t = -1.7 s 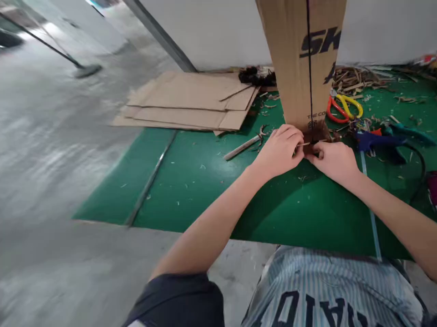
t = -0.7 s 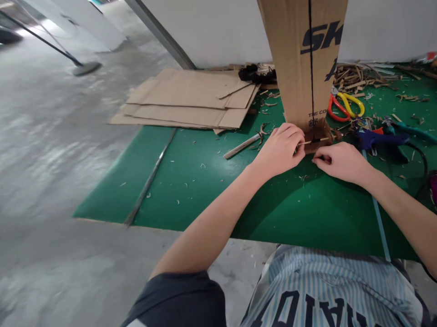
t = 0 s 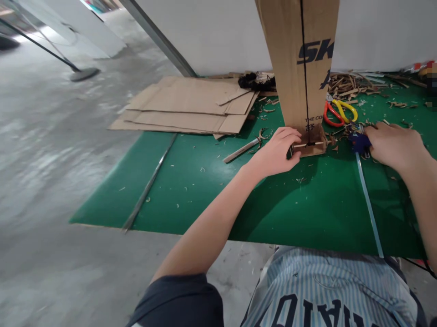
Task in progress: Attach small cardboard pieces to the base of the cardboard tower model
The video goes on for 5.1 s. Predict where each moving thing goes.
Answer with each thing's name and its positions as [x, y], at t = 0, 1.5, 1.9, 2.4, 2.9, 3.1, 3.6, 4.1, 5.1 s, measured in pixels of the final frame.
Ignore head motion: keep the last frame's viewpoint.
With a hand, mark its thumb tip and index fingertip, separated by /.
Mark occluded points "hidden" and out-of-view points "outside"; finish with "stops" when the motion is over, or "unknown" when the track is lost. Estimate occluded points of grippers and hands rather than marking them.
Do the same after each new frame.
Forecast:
blue hot glue gun: [369, 143] [377, 138] stops
small cardboard sliver: hidden hidden hidden hidden [318, 148] [319, 161] [341, 147] [371, 127] hidden
left hand: [298, 152]/[302, 147] [302, 150]/[306, 139] [302, 150]/[306, 139] [302, 150]/[305, 139] [303, 150]/[306, 139] [303, 150]/[305, 139] [303, 150]/[307, 135] [317, 146]/[319, 150] [317, 161]/[295, 168]
right hand: [375, 143]/[368, 138] [320, 145]/[315, 146] [317, 144]/[312, 146] [315, 147]/[309, 152] [319, 148]/[316, 152] [320, 163]/[321, 166] [361, 145]/[358, 150] [356, 110]/[342, 126] [330, 159]/[326, 163]

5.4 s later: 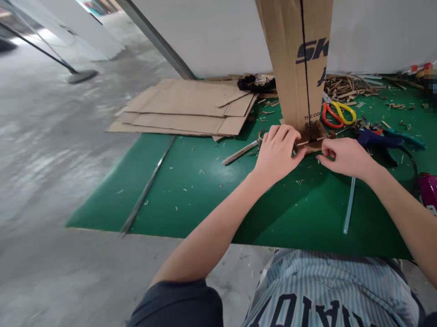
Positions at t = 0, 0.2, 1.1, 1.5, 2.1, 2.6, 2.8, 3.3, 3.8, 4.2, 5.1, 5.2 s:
right hand: [322, 157]/[328, 158] [323, 158]/[321, 154] [316, 146]/[310, 143] [317, 145]/[309, 140] [317, 148]/[307, 141] [317, 147]/[306, 141] [316, 147]/[304, 142] [318, 145]/[306, 139] [318, 145]/[308, 139] [317, 145]/[308, 144] [318, 150]/[306, 138] [318, 152]/[306, 139]

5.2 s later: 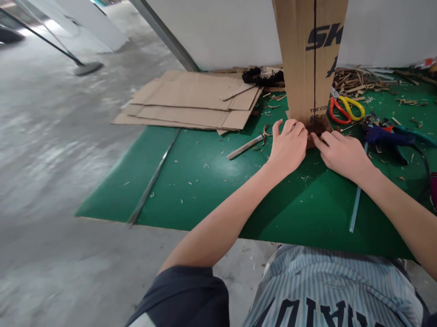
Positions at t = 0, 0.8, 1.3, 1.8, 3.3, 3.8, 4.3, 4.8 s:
cardboard tower model: [310, 69] [311, 67] [311, 68] [301, 66] [308, 67] stops
right hand: [324, 148]/[312, 134] [324, 149]/[312, 133] [318, 149]/[312, 134] [320, 149]/[312, 131] [327, 142]/[322, 142] [325, 138]/[319, 138] [324, 139]/[320, 136] [324, 140]/[320, 141]

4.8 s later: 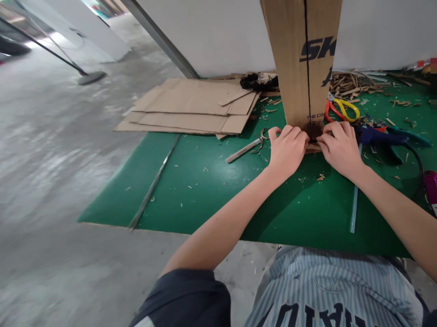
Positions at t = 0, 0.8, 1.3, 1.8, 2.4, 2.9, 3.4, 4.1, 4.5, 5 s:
cardboard tower model: [304, 73] [303, 74] [304, 74] [306, 75] [304, 75] [301, 74] [302, 75] [306, 61] [303, 49] [289, 46]
left hand: [304, 138]/[305, 144] [306, 141]/[306, 148] [308, 144]/[308, 145] [308, 143]/[307, 145] [307, 142]/[311, 149] [304, 144]/[304, 150] [307, 144]/[308, 147] [295, 127]/[291, 119] [303, 136]/[302, 128] [278, 128]/[285, 108]
right hand: [320, 142]/[316, 142] [320, 141]/[315, 144] [320, 141]/[316, 144] [320, 141]/[316, 144] [320, 142]/[316, 144] [321, 140]/[318, 144] [322, 139]/[319, 144] [334, 136]/[327, 137] [317, 144]/[320, 134] [318, 141]/[319, 128]

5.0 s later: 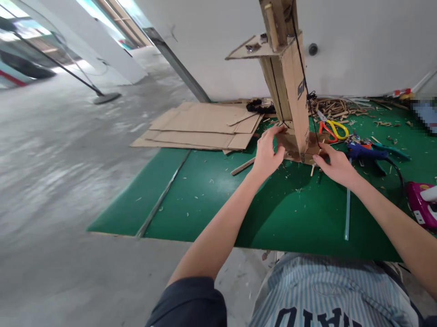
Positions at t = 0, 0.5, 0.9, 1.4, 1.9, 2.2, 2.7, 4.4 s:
cardboard tower model: [287, 84] [285, 84] [286, 84] [285, 84] [286, 85] [280, 82] [282, 84] [282, 96]
left hand: [278, 145]/[284, 129] [281, 145]/[281, 129] [283, 147]/[285, 131] [283, 147]/[286, 135] [284, 147]/[289, 135] [287, 148]/[294, 137] [303, 155]/[314, 142] [241, 96]/[270, 104]
right hand: [313, 156]/[314, 144] [311, 159]/[320, 139] [314, 158]/[320, 150] [315, 157]/[318, 155] [311, 169]/[327, 176] [321, 162]/[326, 168] [322, 159]/[324, 166] [330, 149]/[330, 153]

